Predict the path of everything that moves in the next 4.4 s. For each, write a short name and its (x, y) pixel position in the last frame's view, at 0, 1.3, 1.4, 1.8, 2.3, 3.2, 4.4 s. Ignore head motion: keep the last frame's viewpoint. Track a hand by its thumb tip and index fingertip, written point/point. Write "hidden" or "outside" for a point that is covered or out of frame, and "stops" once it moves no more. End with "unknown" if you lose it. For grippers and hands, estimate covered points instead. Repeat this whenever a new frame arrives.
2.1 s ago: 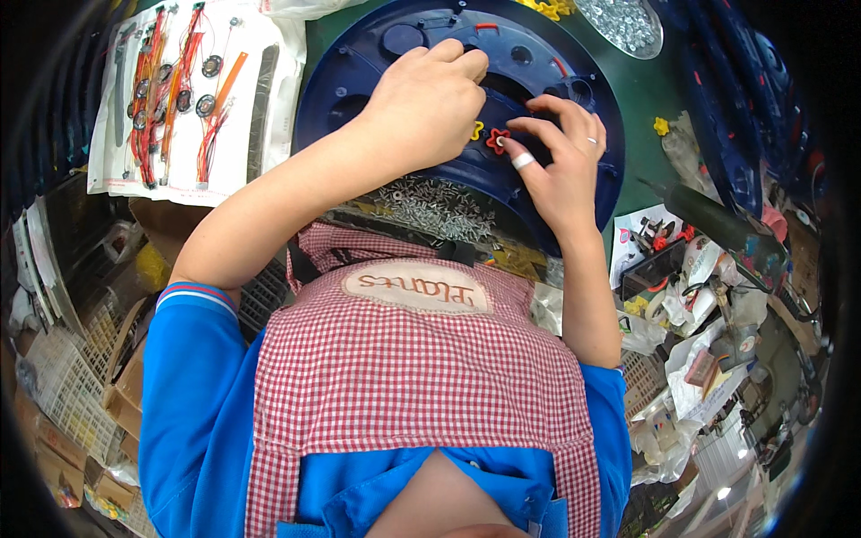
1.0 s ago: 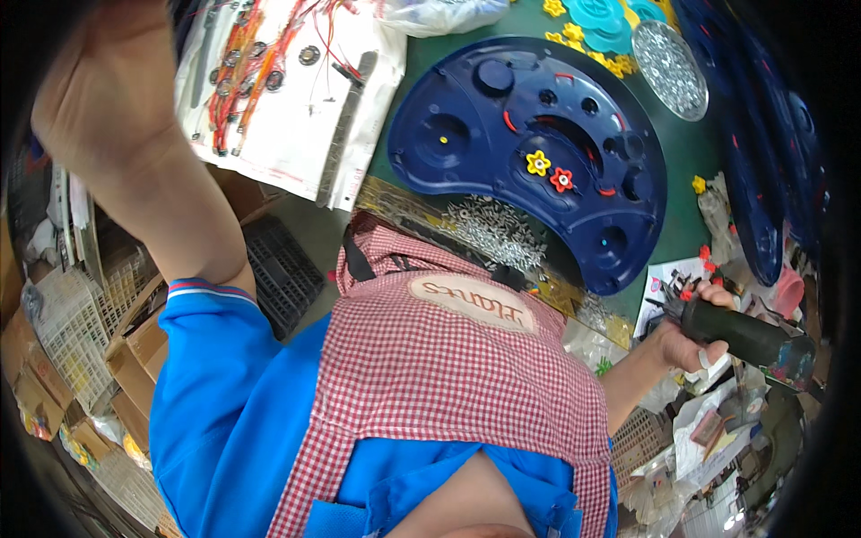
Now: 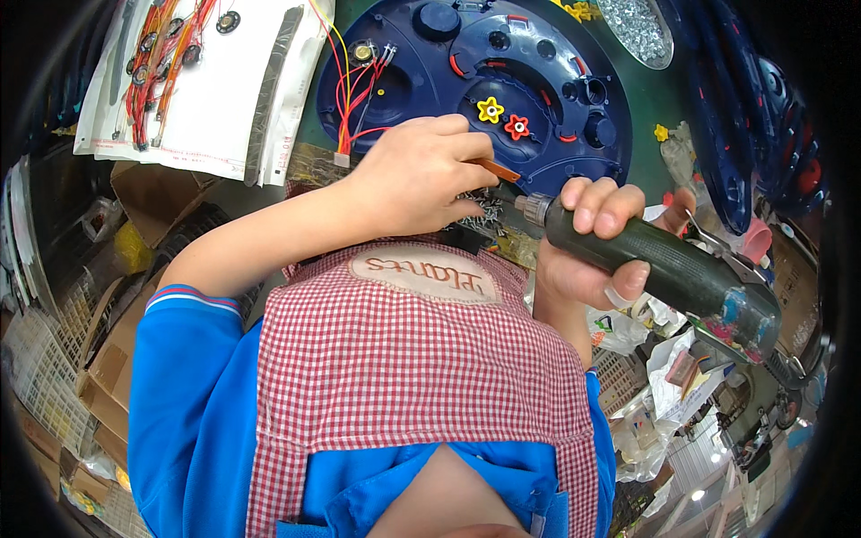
dark green electric screwdriver: (659, 266) (691, 249) (697, 236) (687, 235) (679, 239) (700, 341) (694, 317)
orange circuit board with wires and speaker: (495, 168) (527, 112) (528, 133) (527, 137) (527, 153) (509, 114) (499, 142)
left hand: (470, 194)/(480, 182) (515, 131)/(532, 104) (522, 133)/(528, 119) (522, 140)/(521, 128) (520, 144)/(536, 125) (460, 145)/(464, 139) (438, 166)/(451, 163)
right hand: (640, 288)/(684, 177) (673, 239)/(720, 176) (675, 217)/(720, 168) (643, 195)/(698, 157) (647, 224)/(701, 158) (694, 376)/(746, 301) (675, 338)/(716, 243)

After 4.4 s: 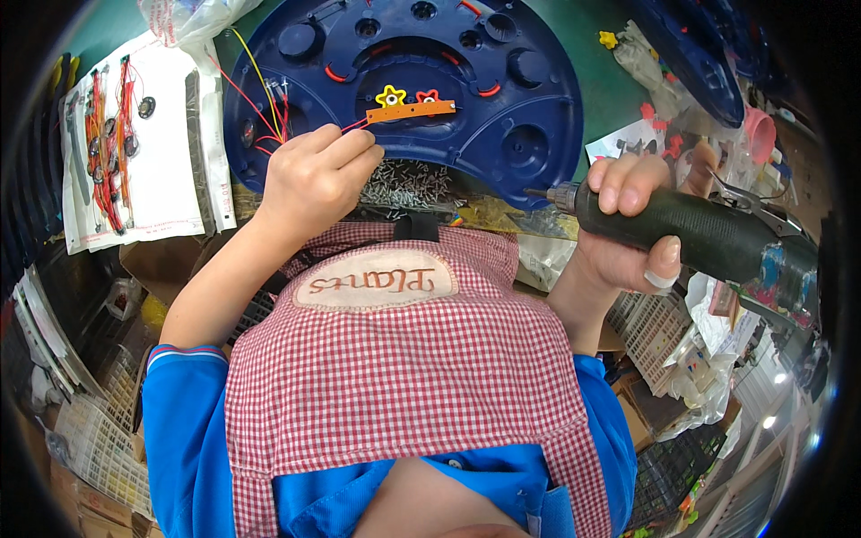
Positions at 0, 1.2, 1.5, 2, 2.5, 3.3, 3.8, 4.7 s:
dark green electric screwdriver: (700, 235) (583, 239) (576, 200) (595, 104) (504, 54) (500, 164) (451, 70) outside
orange circuit board with wires and speaker: (410, 112) (416, 106) (416, 106) (419, 105) (417, 100) (416, 92) (417, 93) (424, 85)
left hand: (362, 159)/(372, 152) (425, 186)/(423, 175) (420, 177)/(422, 163) (389, 118)/(383, 96) (392, 100)/(387, 90) (409, 187)/(410, 170) (405, 157)/(392, 105) (306, 142)/(281, 96)
right hand: (680, 270)/(701, 131) (608, 301)/(639, 92) (616, 302)/(641, 68) (624, 173)/(637, 8) (449, 83)/outside (613, 284)/(603, 39) (606, 194)/outside (551, 51)/outside

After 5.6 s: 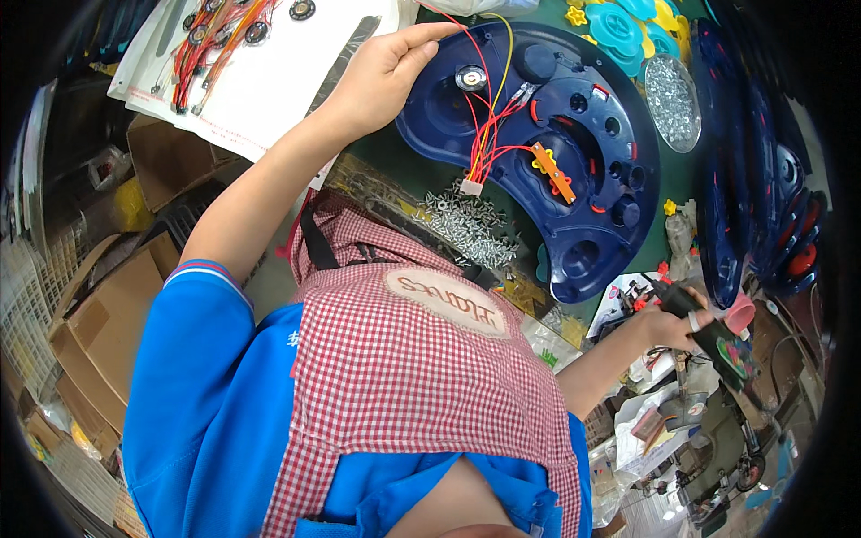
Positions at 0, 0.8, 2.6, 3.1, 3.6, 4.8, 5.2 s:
dark green electric screwdriver: (706, 330) (713, 310) (713, 310) (713, 310) (713, 310) (684, 289) (661, 256)
left hand: (436, 44)/(460, 28) (466, 55)/(481, 31) (421, 42)/(429, 21) (419, 40)/(425, 20) outside (503, 145)/(512, 128) (460, 180)/(477, 157)
right hand: (713, 314)/(708, 305) (594, 265)/(627, 251) (575, 259)/(624, 245) (569, 256)/(614, 244) (689, 330)/(697, 329) (664, 307)/(702, 202) (645, 322)/(698, 134)

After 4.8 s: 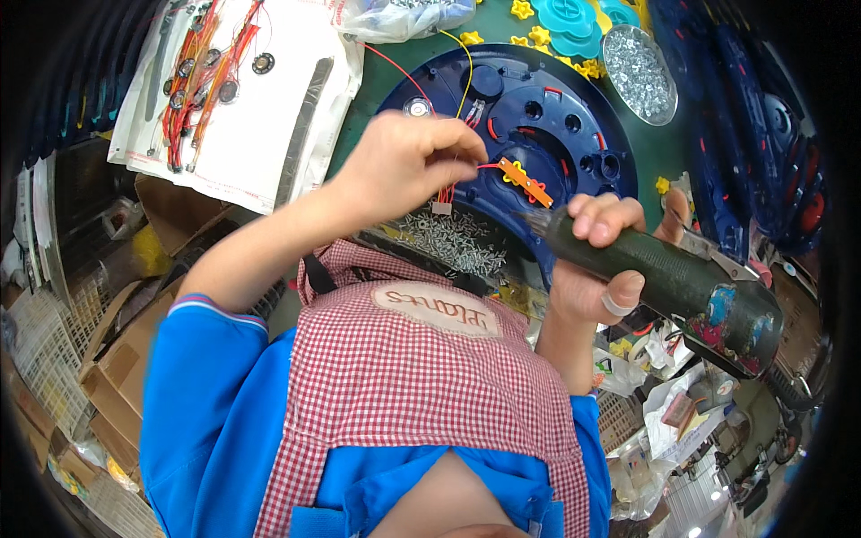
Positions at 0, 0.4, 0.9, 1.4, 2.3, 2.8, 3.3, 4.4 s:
dark green electric screwdriver: (659, 276) (617, 254) (594, 204) (572, 139) (562, 135) (656, 187) (675, 264) (659, 291)
left hand: (467, 159)/(472, 141) (432, 200)/(440, 177) (430, 182)/(435, 130) (421, 164)/(425, 122) (414, 156)/(425, 119) (412, 34)/(407, 18) (455, 52)/(456, 36) (487, 211)/(502, 185)
right hand: (636, 299)/(676, 178) (585, 323)/(632, 108) (535, 236)/(588, 59) (473, 145)/(532, 46) (439, 158)/(463, 44) (622, 214)/(639, 60) (648, 301)/(683, 158) (648, 353)/(694, 188)

